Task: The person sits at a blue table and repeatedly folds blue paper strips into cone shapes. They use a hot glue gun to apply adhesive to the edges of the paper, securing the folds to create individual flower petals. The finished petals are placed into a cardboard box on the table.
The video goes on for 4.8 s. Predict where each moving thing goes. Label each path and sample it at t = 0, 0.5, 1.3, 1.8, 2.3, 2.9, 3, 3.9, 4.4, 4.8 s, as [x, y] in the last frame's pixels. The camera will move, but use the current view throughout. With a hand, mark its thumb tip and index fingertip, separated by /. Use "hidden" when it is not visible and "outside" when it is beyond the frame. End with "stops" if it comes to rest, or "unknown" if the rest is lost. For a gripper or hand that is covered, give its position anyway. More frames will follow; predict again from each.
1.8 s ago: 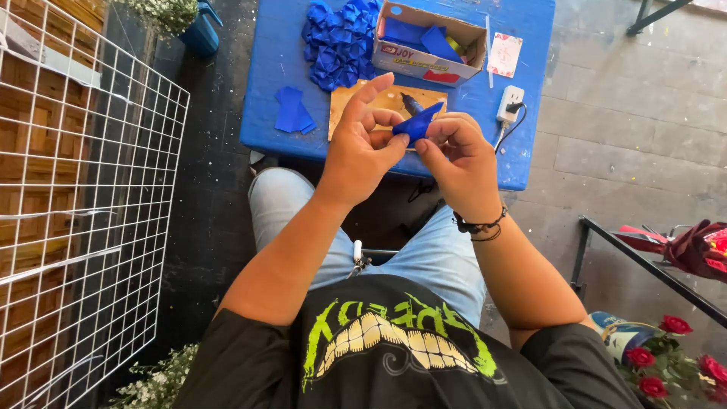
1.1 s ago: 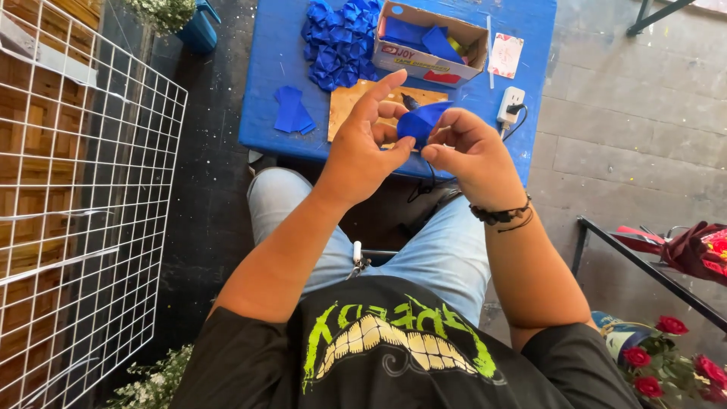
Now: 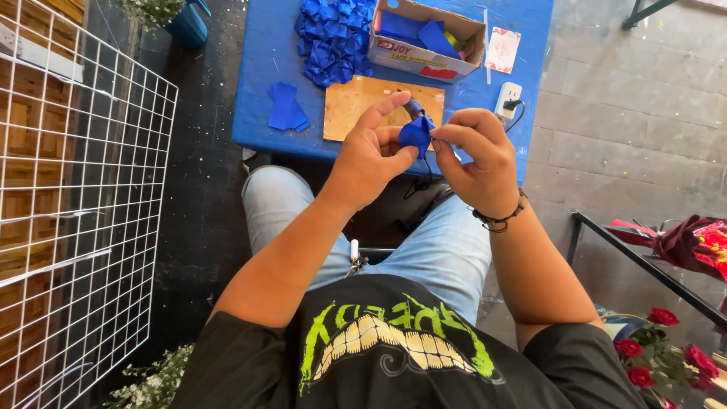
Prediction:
left hand: [417, 153]/[407, 94] [412, 150]/[402, 92] [417, 150]/[409, 98] [416, 151]/[411, 99] [421, 146]/[412, 105] [427, 149]/[413, 105] [427, 145]/[421, 130] [418, 135]/[417, 132] [417, 136]/[411, 141] [402, 133]/[397, 135]
right hand: [436, 133]/[433, 130] [454, 140]/[431, 130] [435, 142]/[444, 142] [429, 138]/[435, 145] [433, 136]/[448, 147] [436, 125]/[442, 141] [438, 125]/[440, 140] [433, 129]/[438, 146] [427, 133]/[429, 137] [420, 132]/[422, 138]

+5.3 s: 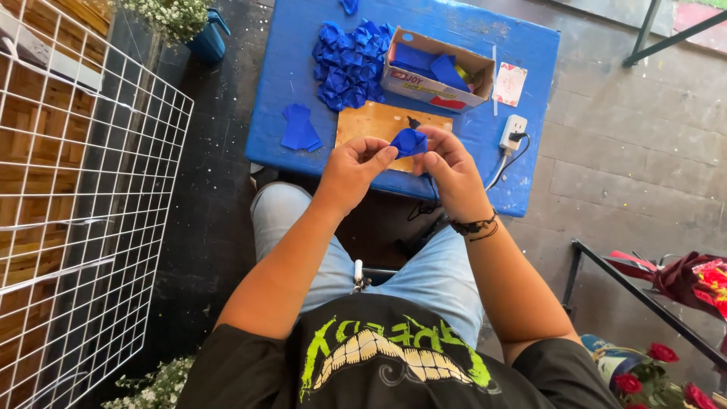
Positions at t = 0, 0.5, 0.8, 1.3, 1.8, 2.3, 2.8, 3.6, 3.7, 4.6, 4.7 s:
blue folded ribbon petal: [408, 142] [335, 103] hidden hidden hidden hidden hidden hidden hidden hidden hidden
blue ribbon strip: [296, 126] [296, 126] [296, 126] [296, 126] [305, 113] [367, 136] stops
blue hot glue gun: [415, 124] [415, 124] [415, 124] [415, 124] [419, 126] [407, 128] [396, 123] [396, 128] [396, 129] [402, 146] [402, 149]
left hand: [395, 147]/[390, 149] [332, 108]/[330, 111] [351, 53]/[349, 58] [286, 130]/[290, 120] [312, 133]/[312, 126] [366, 148]/[363, 130] [368, 153]/[366, 125] stops
right hand: [424, 152]/[418, 133] [378, 258]/[375, 242] [404, 253]/[404, 240] [428, 181]/[447, 167] [422, 151]/[434, 152] [403, 153]/[409, 161] [389, 145]/[404, 150] [389, 145]/[402, 149] [391, 145]/[402, 151] [393, 160]/[409, 164] [394, 162]/[410, 166]

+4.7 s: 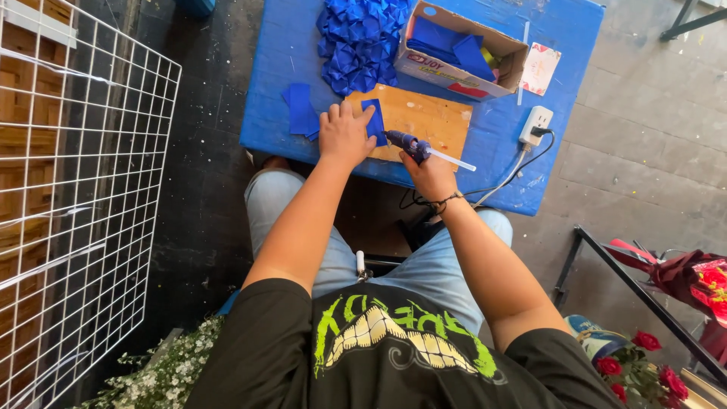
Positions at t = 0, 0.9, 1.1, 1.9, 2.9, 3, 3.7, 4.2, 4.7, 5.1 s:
blue ribbon strip: [374, 122] [376, 123] [376, 123] [377, 132] [376, 139] [376, 140] stops
blue hot glue gun: [412, 147] [447, 136] stops
left hand: [372, 139]/[372, 108] [366, 116]/[363, 106] [366, 115]/[363, 100] [375, 115]/[379, 102] [368, 129]/[372, 129] [367, 132]/[374, 134] [362, 133]/[378, 138] [369, 135]/[379, 137] [363, 136]/[377, 136] [381, 139]/[381, 136]
right hand: [401, 154]/[418, 158] [424, 152]/[451, 132] [432, 168]/[467, 138] [405, 185]/[406, 170] [397, 136]/[397, 132] [398, 137]/[396, 131] [392, 145]/[389, 146] [393, 147]/[387, 145] [397, 151]/[388, 144] [396, 151]/[388, 144]

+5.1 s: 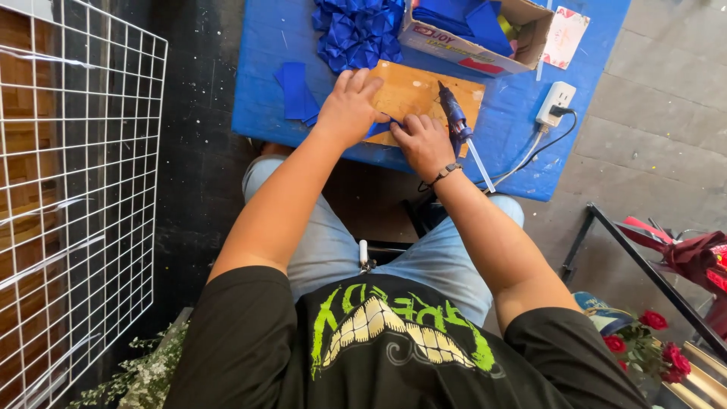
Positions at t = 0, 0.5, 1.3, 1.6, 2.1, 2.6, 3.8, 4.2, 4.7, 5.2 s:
blue ribbon strip: [379, 127] [391, 122] [405, 145] [418, 177] [430, 192] [433, 202] [434, 201] [445, 197] [440, 203] [456, 209]
left hand: [386, 119]/[385, 114] [377, 109]/[393, 111] [400, 148]/[388, 107] [417, 187]/[403, 138] [429, 209]/[426, 160] [430, 221]/[433, 175] [441, 223]/[431, 167] [444, 222]/[430, 159] [438, 222]/[431, 154] [439, 224]/[439, 161]
right hand: [402, 132]/[393, 124] [420, 151]/[413, 136] [419, 196]/[425, 183] [435, 207]/[435, 205] [448, 212]/[454, 200] [452, 220]/[453, 216] [487, 214]/[458, 211] [461, 224]/[454, 231] [459, 241]/[463, 233] [464, 233]/[471, 234]

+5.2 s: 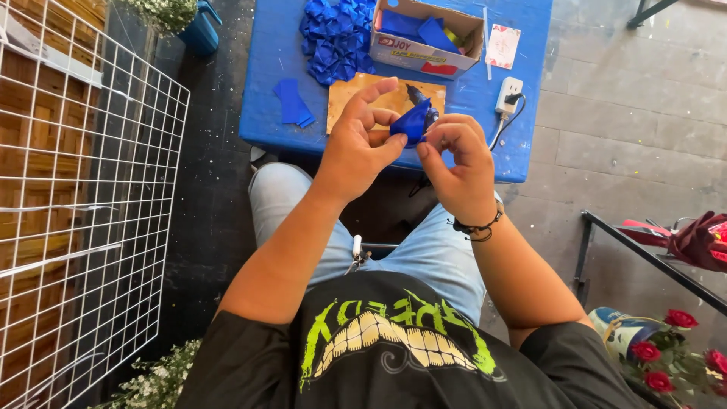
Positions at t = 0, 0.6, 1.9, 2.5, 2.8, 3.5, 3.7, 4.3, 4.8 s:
blue ribbon strip: [412, 122] [419, 122] [410, 130] [407, 129] [410, 133] [418, 124] [420, 125] [422, 134] [421, 135]
left hand: [404, 143]/[392, 83] [405, 139]/[407, 73] [408, 149]/[406, 94] [404, 146]/[401, 93] [405, 147]/[408, 92] [411, 143]/[404, 93] [412, 145]/[405, 93] [413, 144]/[405, 95] [415, 144]/[409, 99]
right hand: [422, 140]/[427, 139] [418, 141]/[427, 142] [435, 127]/[432, 124] [436, 140]/[420, 136] [437, 123]/[433, 107] [429, 124]/[426, 132] [420, 134]/[427, 140] [427, 125]/[433, 136] [424, 123]/[431, 137]

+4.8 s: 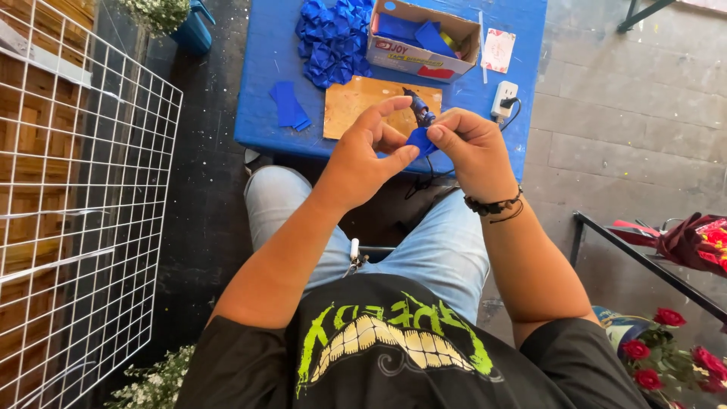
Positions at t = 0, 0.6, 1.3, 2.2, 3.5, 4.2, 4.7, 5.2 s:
blue ribbon strip: [421, 141] [417, 137] [348, 88] hidden hidden hidden hidden hidden
blue ribbon strip: [285, 103] [285, 103] [285, 103] [285, 103] [348, 106] stops
blue hot glue gun: [420, 110] [420, 110] [420, 110] [420, 110] [380, 106] [376, 101] [376, 106] [380, 116]
left hand: [415, 150]/[409, 104] [411, 133]/[405, 130] [341, 87]/[337, 93] [286, 78]/[286, 70] [352, 130]/[346, 104] stops
right hand: [424, 128]/[431, 142] [428, 125]/[431, 140] [387, 221]/[388, 221] [436, 164]/[441, 157] [376, 123]/[388, 132] [371, 120]/[387, 132] [371, 124]/[388, 138] [376, 132]/[390, 142]

